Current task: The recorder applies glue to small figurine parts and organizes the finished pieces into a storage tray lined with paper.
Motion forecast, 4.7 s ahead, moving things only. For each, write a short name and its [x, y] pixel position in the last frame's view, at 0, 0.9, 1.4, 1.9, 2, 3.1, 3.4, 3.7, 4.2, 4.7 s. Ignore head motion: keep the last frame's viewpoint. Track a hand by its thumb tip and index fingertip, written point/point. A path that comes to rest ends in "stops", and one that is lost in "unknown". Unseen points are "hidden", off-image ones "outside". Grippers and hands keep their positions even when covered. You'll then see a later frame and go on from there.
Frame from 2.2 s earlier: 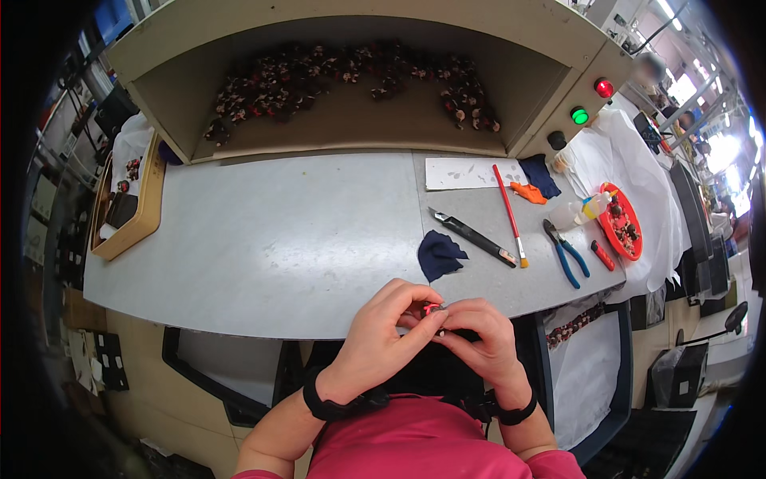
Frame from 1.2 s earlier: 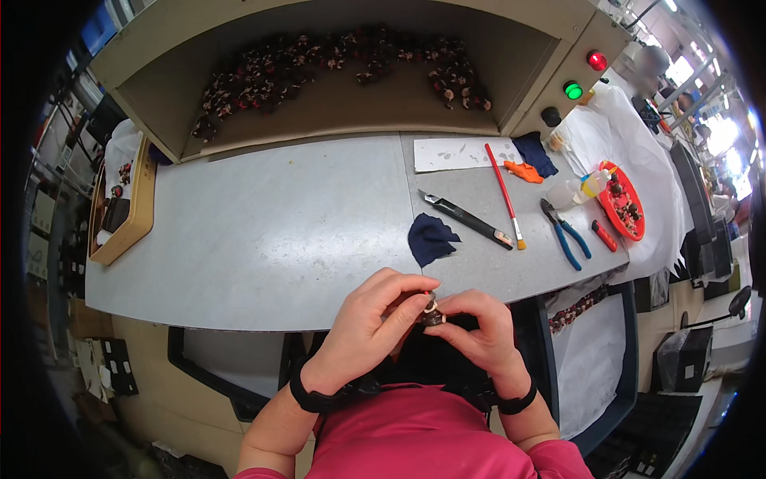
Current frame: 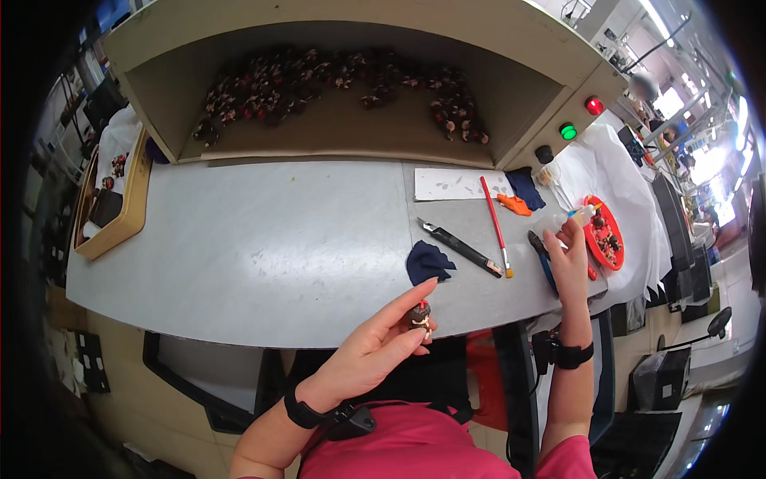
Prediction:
white glue bottle with blue nozzle: [554, 224] [559, 289] [496, 350] [487, 346] [487, 346] [567, 231] [556, 229] stops
small navy cloth: [427, 262] [427, 262] [427, 262] [427, 262] [427, 262] [427, 262] [427, 262] [427, 262] [410, 325] [467, 267]
left hand: [420, 334]/[430, 282] [424, 338]/[437, 282] [425, 343]/[443, 289] [426, 344]/[446, 290] [426, 343]/[446, 291] [419, 346]/[428, 283] [413, 343]/[414, 282] [419, 344]/[420, 285] [410, 350]/[426, 291] [416, 342]/[428, 287]
right hand: [549, 233]/[564, 219] [544, 293]/[556, 273] [480, 372]/[496, 341] [473, 364]/[488, 339] [473, 365]/[489, 338] [558, 237]/[568, 230] [547, 243]/[563, 232] [451, 290]/[450, 265] [436, 346]/[421, 336] [435, 333]/[432, 304]

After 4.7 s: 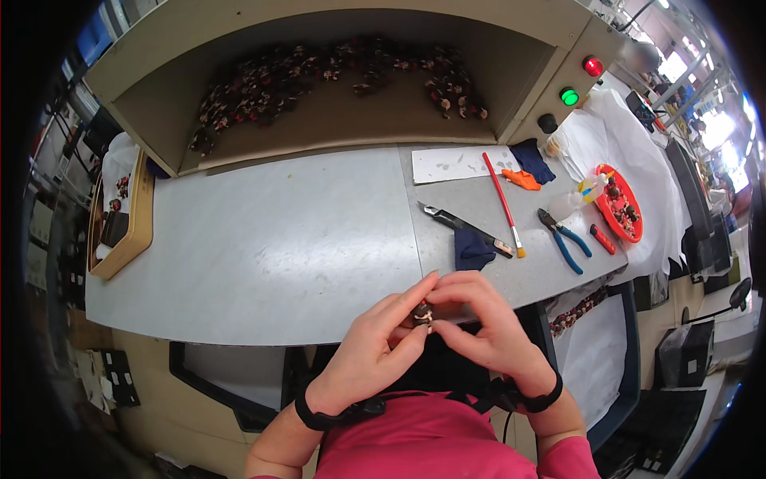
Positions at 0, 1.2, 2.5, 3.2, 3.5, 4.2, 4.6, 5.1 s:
left hand: [423, 332]/[432, 274] [411, 333]/[429, 278] [418, 338]/[408, 258] [416, 333]/[411, 261] [412, 330]/[411, 261] [417, 332]/[411, 265] [428, 334]/[421, 268] [435, 337]/[425, 270]
right hand: [443, 322]/[437, 292] [429, 331]/[434, 295] [430, 333]/[440, 297] [429, 330]/[437, 293] [436, 325]/[442, 288] [435, 331]/[443, 305] [441, 326]/[441, 309] [443, 326]/[443, 310]

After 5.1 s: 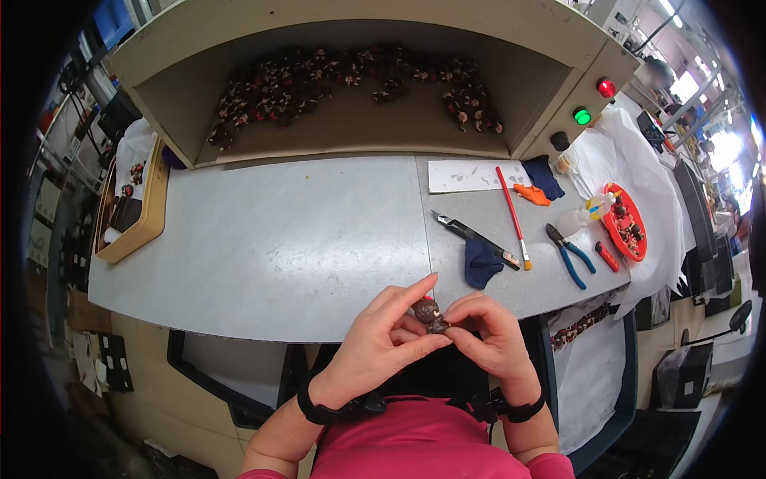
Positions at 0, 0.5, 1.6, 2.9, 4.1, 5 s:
small brown figurine with red bow: [430, 315] [430, 314] [435, 314] [443, 313] [439, 312] [524, 318]
left hand: [440, 342]/[435, 277] [445, 345]/[439, 283] [452, 337]/[438, 302] [430, 318]/[444, 298] [442, 330]/[442, 301] [387, 305]/[388, 277]
right hand: [448, 332]/[450, 317] [449, 329]/[455, 318] [453, 323]/[458, 313] [444, 327]/[454, 301] [443, 329]/[446, 295] [526, 337]/[526, 297]

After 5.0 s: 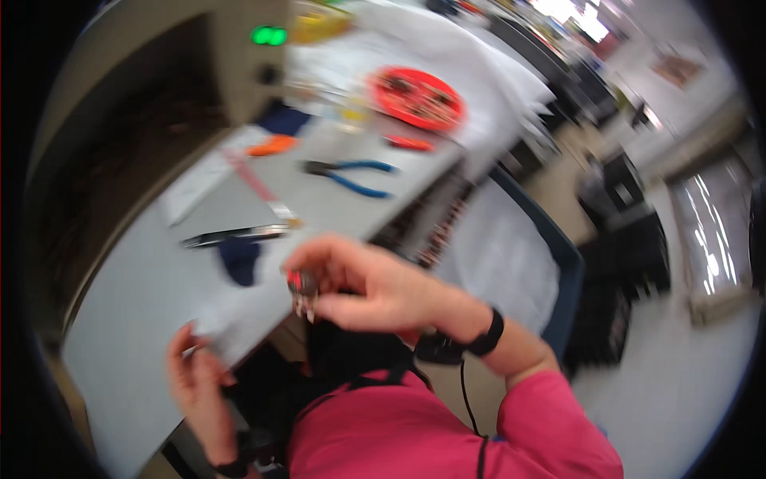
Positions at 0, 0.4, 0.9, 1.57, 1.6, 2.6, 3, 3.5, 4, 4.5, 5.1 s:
small brown figurine with red bow: [303, 292] [531, 320] [520, 364] [521, 362] [521, 362] hidden hidden hidden hidden hidden hidden
right hand: [321, 309]/[290, 269] [530, 328]/[525, 319] [522, 370]/[517, 362] [519, 371]/[517, 362] [520, 371]/[518, 363] [519, 369]/[520, 363] [519, 368]/[521, 360] [516, 363]/[517, 357] [515, 364]/[515, 359] [519, 367]/[519, 360] [520, 367]/[523, 359]

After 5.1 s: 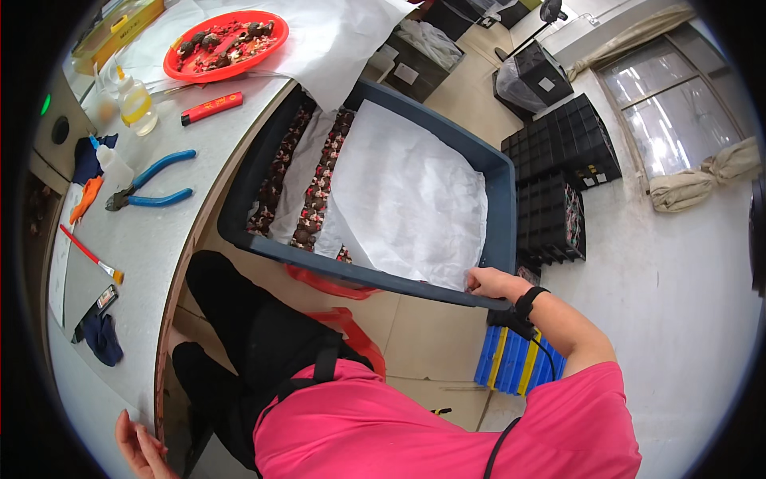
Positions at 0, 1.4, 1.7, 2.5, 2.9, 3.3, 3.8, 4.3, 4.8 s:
right hand: [472, 295]/[472, 284] [136, 394]/[135, 383] [137, 377]/[132, 375] [167, 425]/[138, 402] [168, 426]/[143, 397] [162, 423]/[144, 392] [161, 430]/[135, 400] [158, 426]/[129, 406] [160, 428]/[127, 408]

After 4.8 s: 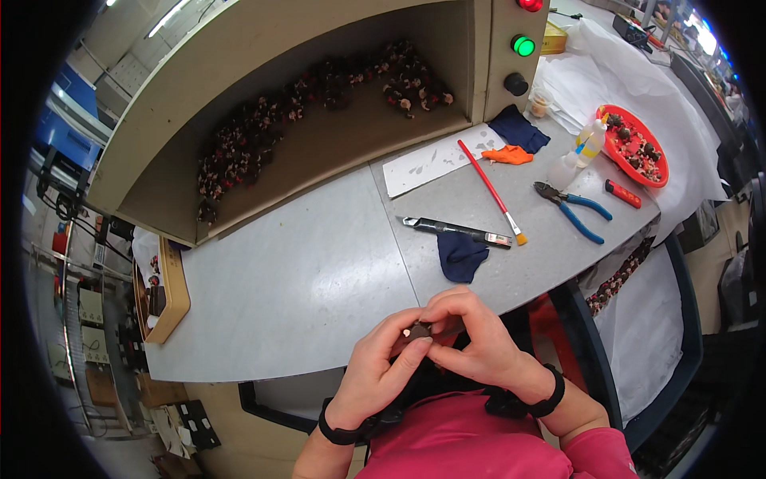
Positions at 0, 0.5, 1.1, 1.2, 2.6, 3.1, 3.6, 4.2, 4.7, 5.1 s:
white glue bottle with blue nozzle: [563, 169] [563, 169] [563, 169] [563, 166] [497, 336] [496, 335] [495, 336] [494, 337] [499, 332] [503, 328]
small brown figurine with red bow: [418, 331] [431, 330] [419, 328] [422, 328] [434, 331] [436, 331] [436, 331] [435, 329] stops
left hand: [424, 342]/[426, 313] [437, 341]/[439, 320] [430, 343]/[433, 316] [432, 342]/[435, 314] [444, 347]/[446, 314] [445, 347]/[447, 314] [445, 347]/[447, 314] [444, 347]/[448, 315] [442, 345]/[444, 315] [439, 342]/[444, 310]
right hand: [425, 344]/[429, 312] [436, 343]/[438, 317] [586, 193]/[609, 170] [563, 184]/[580, 161] [504, 350]/[518, 321] [502, 349]/[518, 321] [501, 351]/[517, 324] [496, 351]/[515, 325] unknown

